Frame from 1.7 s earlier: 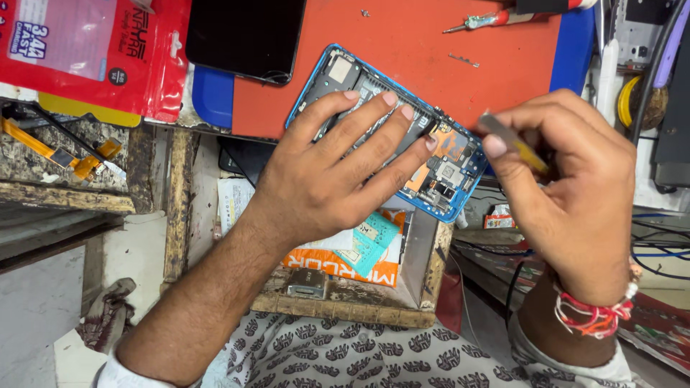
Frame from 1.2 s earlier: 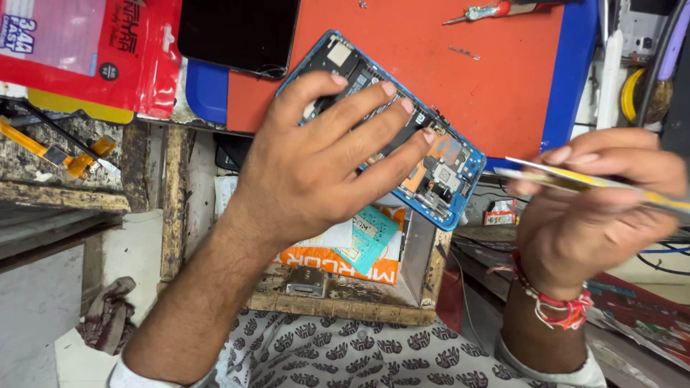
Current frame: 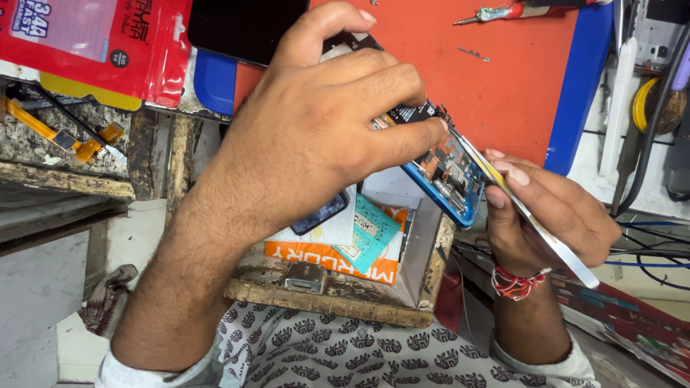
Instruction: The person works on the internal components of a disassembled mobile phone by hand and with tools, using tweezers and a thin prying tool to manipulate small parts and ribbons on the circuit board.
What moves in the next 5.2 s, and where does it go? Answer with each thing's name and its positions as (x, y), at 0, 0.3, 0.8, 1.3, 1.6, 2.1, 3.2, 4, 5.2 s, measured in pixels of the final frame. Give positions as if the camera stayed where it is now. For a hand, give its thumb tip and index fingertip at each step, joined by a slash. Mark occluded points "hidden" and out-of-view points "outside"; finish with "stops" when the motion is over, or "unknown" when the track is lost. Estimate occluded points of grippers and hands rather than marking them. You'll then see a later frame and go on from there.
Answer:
metal tweezers: (524, 209) (523, 208) (520, 206) (524, 210) (525, 210) (519, 206) (512, 201) (509, 200) (506, 197)
right hand: (490, 183)/(511, 169) (488, 182)/(510, 170) (482, 179)/(506, 168) (499, 188)/(517, 164) (492, 183)/(507, 168) (485, 186)/(497, 173) (485, 182)/(492, 180) (486, 181)/(492, 173) (484, 180)/(492, 173)

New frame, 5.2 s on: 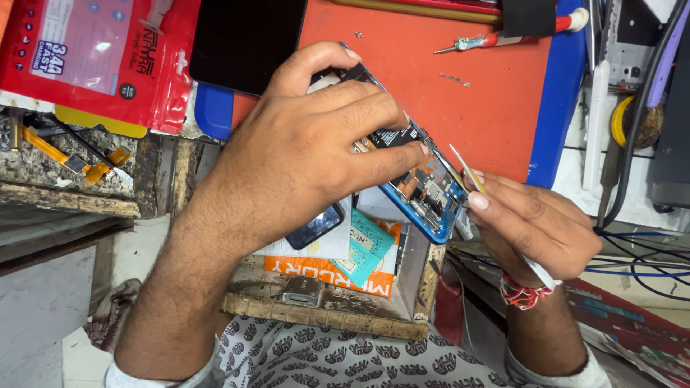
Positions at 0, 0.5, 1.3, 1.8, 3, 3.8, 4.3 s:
metal tweezers: (494, 211) (500, 211) (483, 206) (494, 213) (565, 118) (643, 145) (630, 155)
left hand: (389, 166)/(409, 165) (385, 168)/(413, 163) (379, 170)/(409, 157) (383, 172)/(407, 160) (405, 227)/(401, 153) (411, 231)/(455, 116) (419, 233)/(441, 111)
right hand: (473, 195)/(479, 189) (474, 199)/(482, 193) (466, 212)/(473, 196) (469, 210)/(478, 201) (544, 121)/(571, 110) (600, 159)/(671, 125) (580, 157)/(678, 137)

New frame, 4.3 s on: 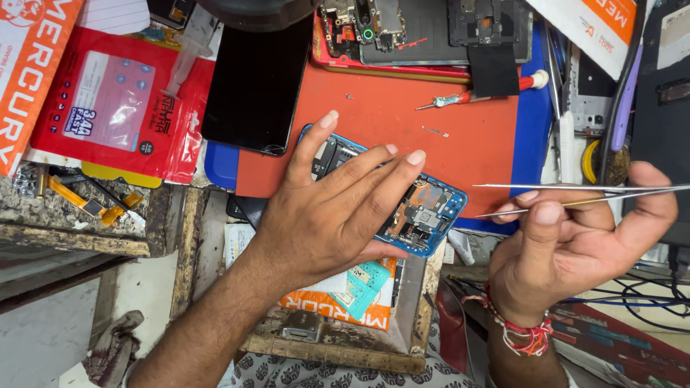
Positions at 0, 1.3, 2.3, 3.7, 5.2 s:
disassembled blue phone frame: (375, 190) (379, 193) (365, 197) (358, 195) (357, 193)
metal tweezers: (588, 195) (570, 252) (510, 247) (487, 256) (504, 249)
left hand: (405, 268)/(414, 162) (416, 218)/(418, 212) (402, 273)/(426, 189) (402, 271)/(414, 187) (399, 272)/(419, 193)
right hand: (544, 198)/(628, 179) (497, 217)/(521, 204) (454, 205)/(465, 196) (445, 202)/(444, 201) (456, 216)/(462, 199)

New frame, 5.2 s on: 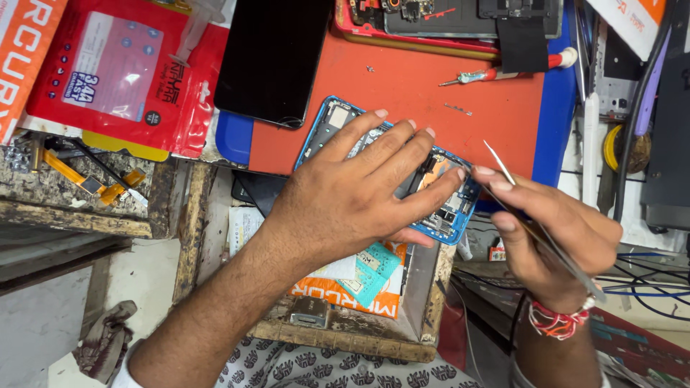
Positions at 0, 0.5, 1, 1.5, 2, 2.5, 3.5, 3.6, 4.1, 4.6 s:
metal tweezers: (541, 231) (521, 232) (518, 235) (516, 235) (538, 232) (521, 231) (571, 224) (576, 220) (566, 195) (565, 191)
right hand: (489, 196)/(498, 178) (478, 198)/(477, 189) (477, 197)/(477, 190) (477, 202)/(477, 194) (487, 199)/(499, 185) (480, 197)/(481, 194) (511, 191)/(518, 186) (510, 190)/(518, 183) (506, 177)/(517, 173) (504, 174)/(513, 161)

